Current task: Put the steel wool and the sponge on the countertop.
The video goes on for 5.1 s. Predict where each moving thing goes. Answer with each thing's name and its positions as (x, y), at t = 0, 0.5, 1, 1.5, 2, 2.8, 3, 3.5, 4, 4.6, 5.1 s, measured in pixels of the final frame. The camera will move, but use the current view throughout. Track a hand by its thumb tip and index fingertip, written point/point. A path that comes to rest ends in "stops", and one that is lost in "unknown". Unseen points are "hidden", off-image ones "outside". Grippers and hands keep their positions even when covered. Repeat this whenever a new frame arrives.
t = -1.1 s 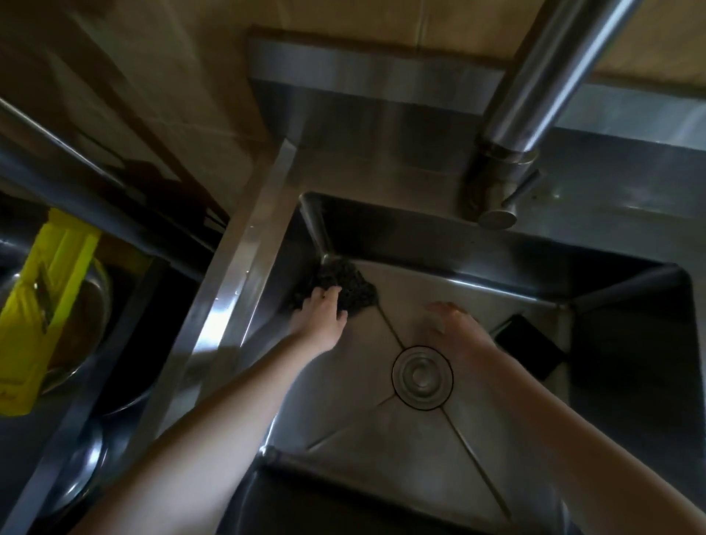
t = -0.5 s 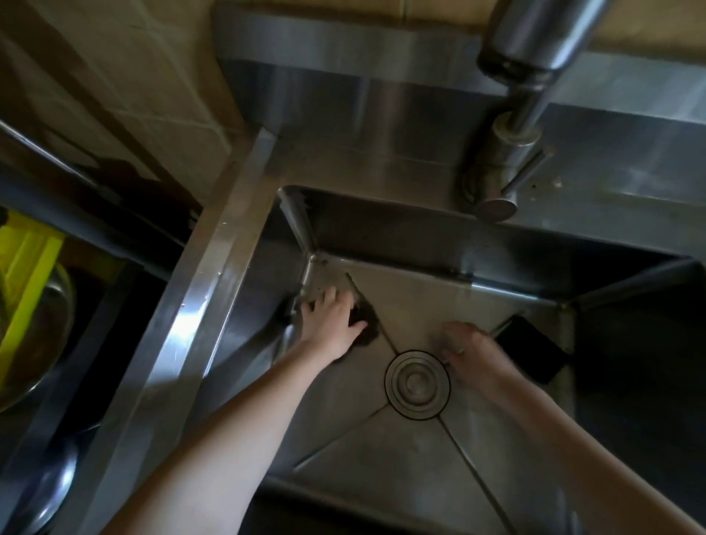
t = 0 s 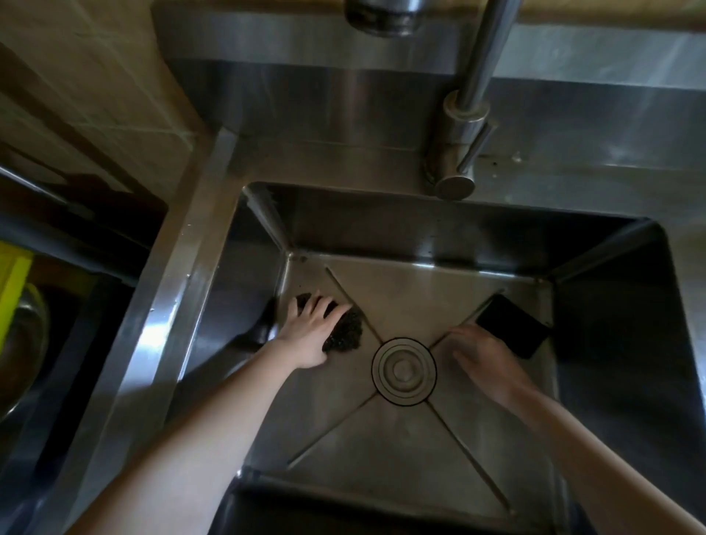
steel wool scrubber: (331, 324) (342, 327) (379, 322) (353, 335) (257, 335) hidden hidden hidden hidden hidden hidden
dark green sponge: (513, 325) (513, 325) (506, 320) (496, 338) (446, 311) outside hidden hidden hidden hidden hidden
left hand: (322, 353)/(345, 303) (341, 340)/(355, 299) (378, 336)/(389, 289) (349, 352)/(355, 299) (266, 358)/(257, 275) unknown
right hand: (456, 350)/(445, 334) (483, 345)/(478, 325) (491, 340)/(492, 300) (486, 359)/(495, 315) (440, 340)/(440, 279) outside unknown

